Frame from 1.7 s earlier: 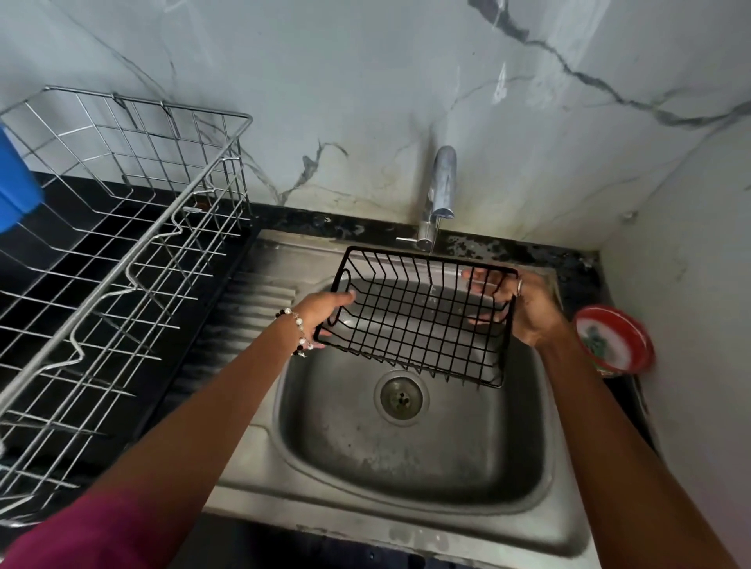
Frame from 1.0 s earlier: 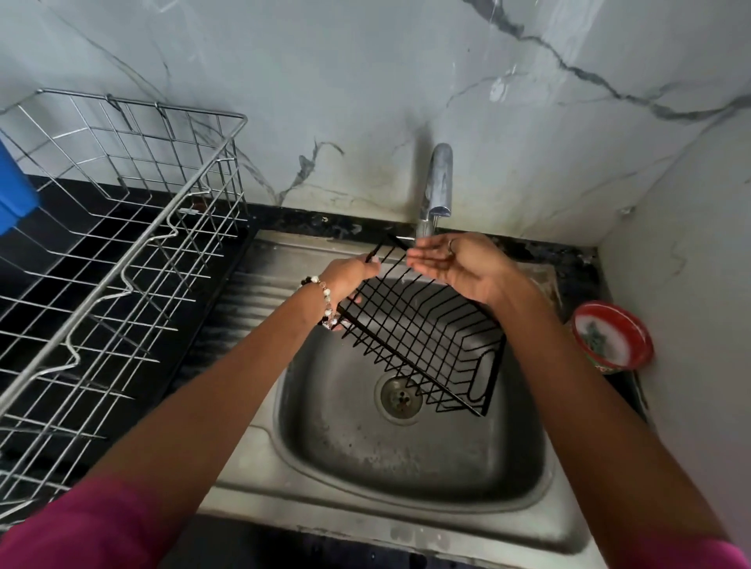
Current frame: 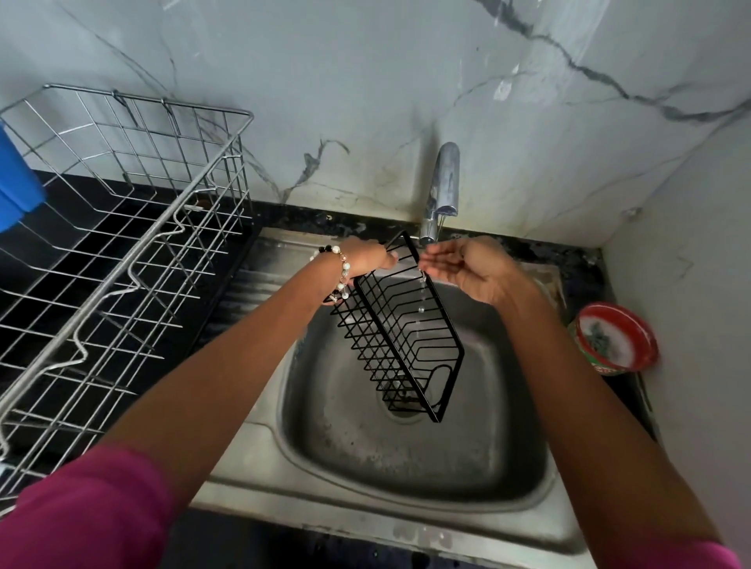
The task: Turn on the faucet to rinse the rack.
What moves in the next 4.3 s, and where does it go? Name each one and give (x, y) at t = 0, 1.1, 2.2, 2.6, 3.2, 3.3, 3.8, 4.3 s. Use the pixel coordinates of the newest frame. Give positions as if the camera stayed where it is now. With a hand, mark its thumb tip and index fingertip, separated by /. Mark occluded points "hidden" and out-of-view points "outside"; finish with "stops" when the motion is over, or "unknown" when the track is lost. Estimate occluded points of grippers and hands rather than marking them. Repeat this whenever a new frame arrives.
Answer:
black wire basket rack: (399, 330) (433, 315) (433, 298) (424, 299) (393, 274) (391, 273) (398, 280) (391, 274)
left hand: (399, 254)/(381, 251) (368, 277)/(376, 251) (363, 307)/(365, 254) (360, 303)/(361, 249) (351, 271)/(361, 203) (347, 268)/(360, 198) (353, 271)/(355, 213) (344, 283)/(352, 210)
right hand: (445, 260)/(430, 258) (438, 254)/(415, 245) (430, 254)/(416, 263) (428, 254)/(411, 255) (421, 269)/(407, 275) (422, 269)/(410, 274) (430, 266)/(415, 270) (416, 271)/(401, 277)

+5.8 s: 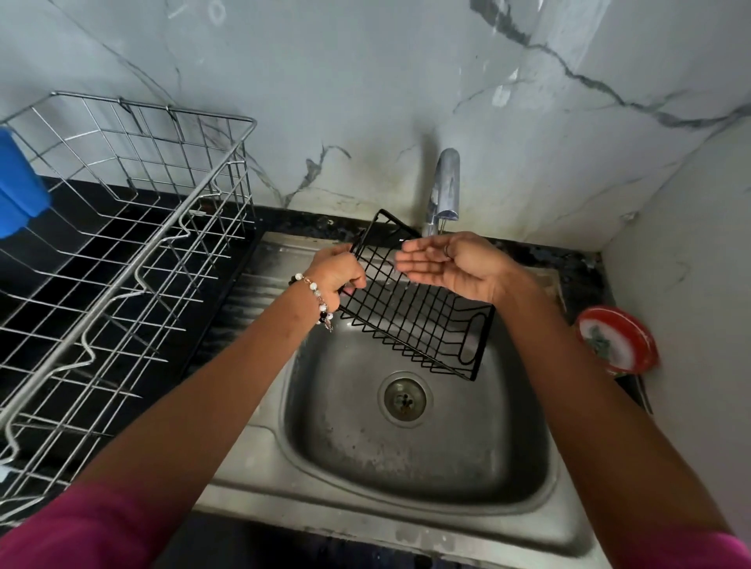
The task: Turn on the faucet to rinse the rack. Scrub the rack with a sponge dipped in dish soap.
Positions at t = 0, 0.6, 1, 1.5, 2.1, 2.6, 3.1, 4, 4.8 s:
black wire basket rack: (413, 307) (388, 313) (368, 308) (359, 310) (379, 316) (422, 336) (443, 352) stops
small green scrub sponge: (598, 343) (598, 343) (598, 343) (598, 343) (598, 343) (598, 343) (598, 336) (611, 324) (617, 323)
chrome faucet lever: hidden (412, 241) (410, 240) (421, 231) (425, 236) stops
left hand: (359, 289)/(367, 254) (344, 289)/(342, 278) (317, 290)/(321, 279) (307, 298)/(311, 277) (326, 307)/(330, 293) (365, 324)/(370, 310) (390, 340)/(395, 328) (384, 339)/(387, 325) (383, 339)/(386, 325)
right hand: (431, 259)/(407, 255) (437, 277)/(415, 275) (408, 241)/(420, 252) (397, 261)/(390, 246) (433, 234)/(425, 227) (490, 327)/(479, 323) (585, 342)/(594, 336) (608, 340)/(608, 313) (608, 328)/(617, 315)

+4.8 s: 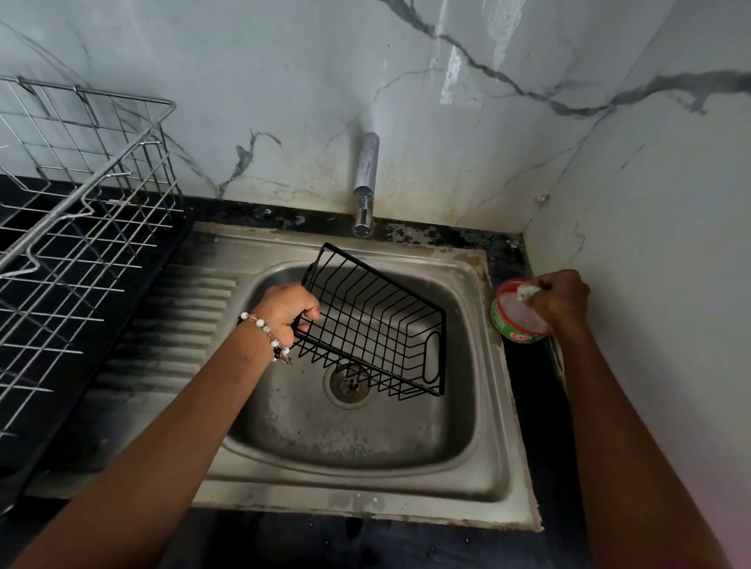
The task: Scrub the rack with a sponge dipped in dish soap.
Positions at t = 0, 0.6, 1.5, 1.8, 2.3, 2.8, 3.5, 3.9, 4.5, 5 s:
black wire basket rack: (370, 325) (370, 314) (378, 283) (367, 281) (368, 283) (359, 290) (374, 306) (373, 308) (371, 296) (362, 300)
small green scrub sponge: (528, 291) (391, 302) hidden hidden hidden (329, 341) (315, 290) (314, 307) (305, 309) (316, 304)
left hand: (314, 317)/(316, 303) (297, 328)/(304, 273) (303, 282)/(281, 239) (292, 282)/(279, 250) (291, 281)/(277, 249) (277, 281)/(277, 265) (287, 270)/(297, 273) (288, 268)/(295, 271) (289, 258)/(297, 258) (284, 254)/(288, 253)
right hand: (521, 296)/(530, 284) (389, 312)/(381, 294) (345, 322)/(338, 309) (323, 345)/(289, 327) (399, 326)/(393, 316) (352, 339)/(321, 334) (340, 304)/(326, 294) (314, 309)/(308, 307) (318, 309)/(314, 307) (335, 307)/(329, 310)

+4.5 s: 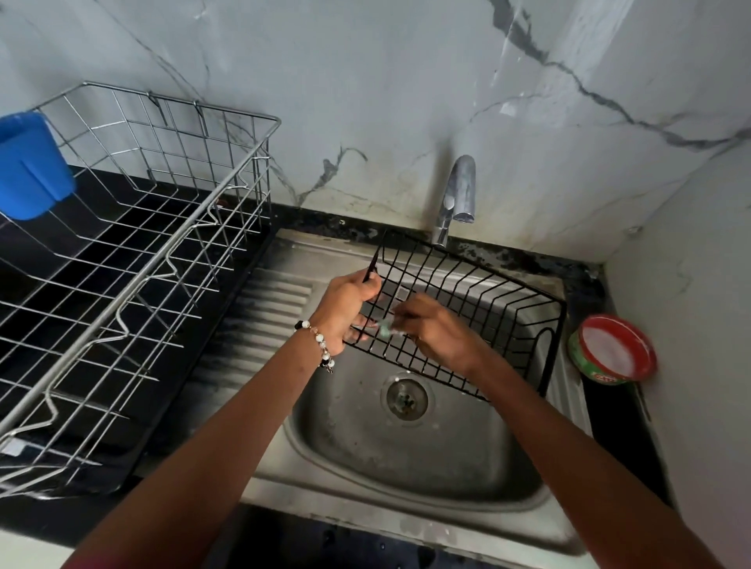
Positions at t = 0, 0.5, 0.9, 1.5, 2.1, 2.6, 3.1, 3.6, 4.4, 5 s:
black wire basket rack: (455, 321) (445, 325) (442, 320) (453, 320) (454, 315) (452, 314) (463, 321) (459, 311) (455, 302) (465, 308)
small green scrub sponge: (388, 327) (398, 324) (405, 340) (395, 306) (443, 315) (484, 322) (392, 312) (475, 322) (432, 346) (389, 305)
left hand: (378, 276)/(382, 275) (374, 272)/(373, 270) (369, 269)/(373, 273) (381, 277)/(386, 284) (382, 271)/(385, 271) (376, 273)/(374, 266) (388, 276)/(392, 271) (384, 271)/(382, 264) (380, 264)/(380, 257) (389, 267)/(389, 263)
right hand: (402, 329)/(394, 326) (417, 328)/(409, 330) (423, 345)/(410, 346) (406, 331)/(396, 314) (432, 311)/(425, 306) (489, 328)/(483, 319) (406, 325)/(399, 317) (491, 334)/(489, 321) (438, 354)/(426, 353) (388, 314)/(384, 305)

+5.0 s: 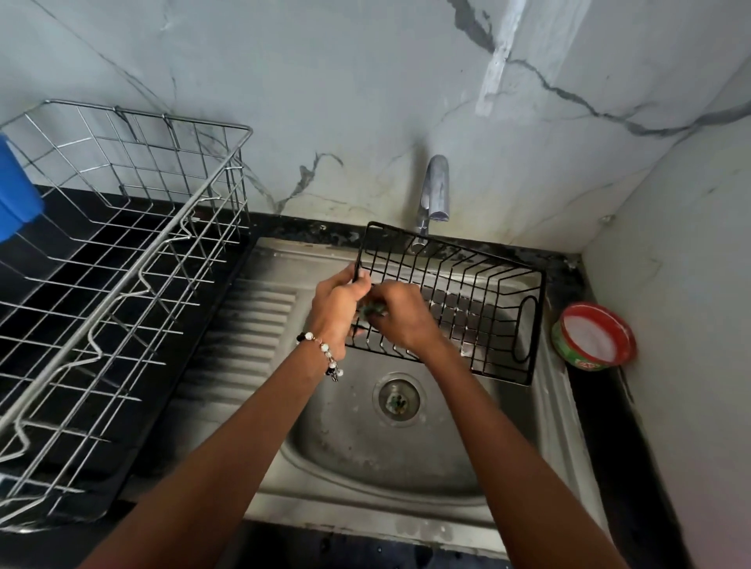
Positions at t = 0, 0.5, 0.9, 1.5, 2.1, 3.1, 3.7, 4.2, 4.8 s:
black wire basket rack: (447, 305) (431, 294) (433, 293) (438, 306) (452, 323) (462, 326) (453, 309) (449, 331) (399, 356)
small green scrub sponge: (372, 307) (454, 334) (442, 342) (382, 336) (376, 316) (381, 288) (358, 326) (378, 319) (398, 312)
left hand: (369, 269)/(369, 265) (358, 266)/(361, 259) (370, 274)/(357, 235) (381, 285)/(368, 247) (373, 289)/(375, 288) (366, 285)/(388, 309) (356, 273)/(380, 291) (377, 265)/(380, 289) (384, 256)/(368, 272)
right hand: (371, 316)/(367, 308) (474, 330)/(467, 320) (452, 346)/(444, 345) (406, 346)/(383, 336) (376, 325)/(365, 327) (378, 286)/(378, 278) (364, 317)/(364, 310) (393, 262)/(380, 245) (447, 334)/(437, 334)

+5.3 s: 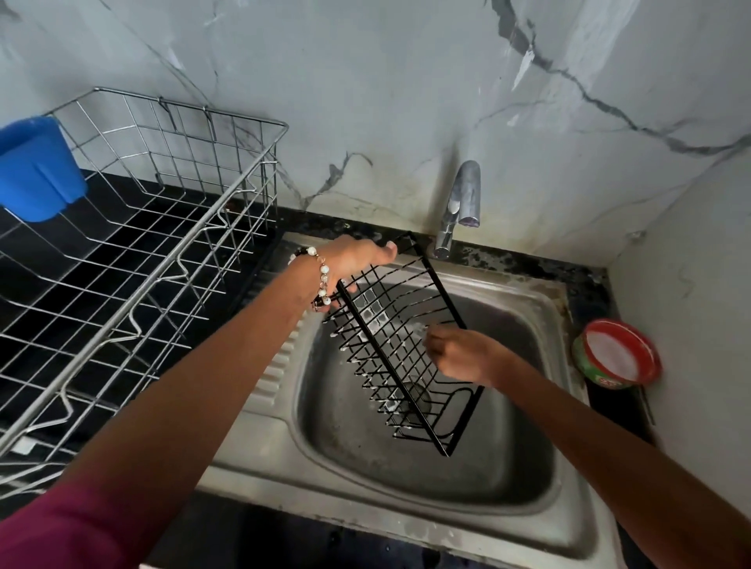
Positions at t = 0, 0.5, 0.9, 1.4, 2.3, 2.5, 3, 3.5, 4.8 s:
black wire basket rack: (405, 347) (407, 333) (415, 335) (409, 326) (417, 324) (417, 323) (437, 312) (435, 307) (419, 362)
small green scrub sponge: (420, 334) (416, 306) (429, 314) (444, 344) (445, 351) (437, 380) (416, 341) (420, 324) (467, 319)
left hand: (407, 244)/(382, 257) (406, 233)/(383, 246) (418, 236)/(393, 247) (396, 244)/(379, 254) (398, 249)/(388, 257) (392, 254)/(379, 257) (397, 256)/(391, 261) (392, 251)/(388, 254) (401, 353)/(384, 321)
right hand: (465, 361)/(461, 359) (458, 321)/(453, 317) (461, 302)/(463, 312) (458, 353)/(450, 350) (454, 366)/(444, 360) (447, 384)/(433, 382) (422, 328)/(414, 322) (410, 333)/(405, 328) (465, 315)/(462, 308)

